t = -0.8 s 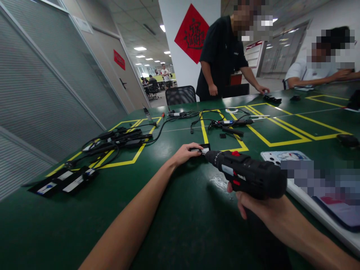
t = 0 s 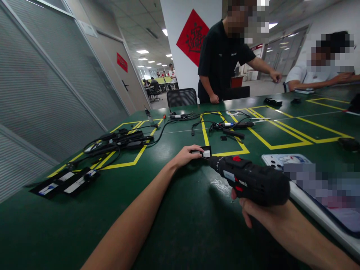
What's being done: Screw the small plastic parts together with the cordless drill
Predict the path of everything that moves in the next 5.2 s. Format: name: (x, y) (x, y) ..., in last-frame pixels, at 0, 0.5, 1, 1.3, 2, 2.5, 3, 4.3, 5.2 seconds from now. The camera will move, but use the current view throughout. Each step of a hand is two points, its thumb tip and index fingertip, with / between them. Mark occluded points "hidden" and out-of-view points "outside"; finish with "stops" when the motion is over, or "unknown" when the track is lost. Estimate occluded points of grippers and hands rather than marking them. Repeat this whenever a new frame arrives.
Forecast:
right hand: (242, 200)/(238, 208) (242, 193)/(235, 187) (241, 192)/(234, 182) (242, 193)/(237, 195) (239, 194)/(235, 195) (236, 195)/(234, 203) (231, 199)/(238, 215) (233, 196)/(237, 212) (234, 196)/(239, 215)

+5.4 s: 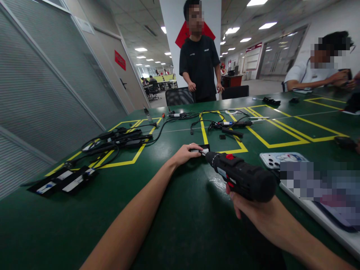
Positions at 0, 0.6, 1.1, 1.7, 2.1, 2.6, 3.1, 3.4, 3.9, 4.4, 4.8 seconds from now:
right hand: (231, 192)/(239, 213) (230, 194)/(239, 213) (231, 193)/(239, 214) (231, 195)/(239, 213) (231, 194)/(237, 212) (232, 192)/(230, 201) (232, 191)/(232, 205) (233, 190)/(231, 200) (233, 191)/(240, 211) (233, 190)/(240, 211) (233, 189)/(233, 202)

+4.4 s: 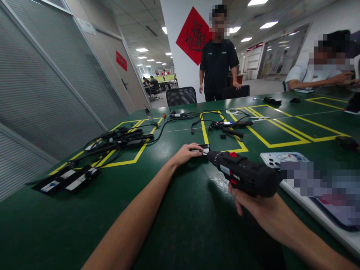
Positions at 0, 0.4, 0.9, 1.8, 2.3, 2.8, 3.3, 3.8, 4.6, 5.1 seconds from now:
right hand: (233, 189)/(240, 210) (233, 188)/(233, 201) (236, 192)/(232, 195) (236, 197)/(232, 194) (236, 197)/(230, 192) (235, 196)/(232, 196) (233, 197)/(242, 215) (233, 195)/(244, 216) (234, 195)/(242, 215) (234, 192)/(232, 199)

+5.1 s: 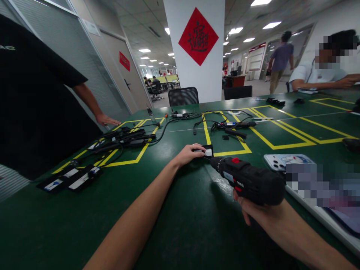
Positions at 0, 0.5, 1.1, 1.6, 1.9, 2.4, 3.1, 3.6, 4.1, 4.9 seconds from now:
right hand: (239, 195)/(236, 202) (239, 196)/(243, 212) (240, 195)/(235, 199) (239, 195)/(239, 207) (239, 195)/(238, 205) (239, 195)/(238, 204) (240, 195)/(240, 206) (238, 195)/(243, 212) (240, 194)/(240, 207) (240, 195)/(240, 207)

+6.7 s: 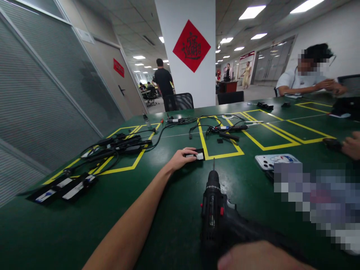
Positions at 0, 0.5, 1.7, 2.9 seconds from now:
black and red cordless drill: (228, 204) (218, 221) stops

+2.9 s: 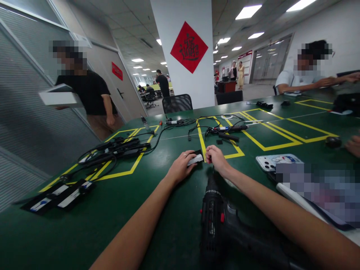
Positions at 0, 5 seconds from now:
right hand: (201, 153)/(201, 150) (193, 166)/(190, 160)

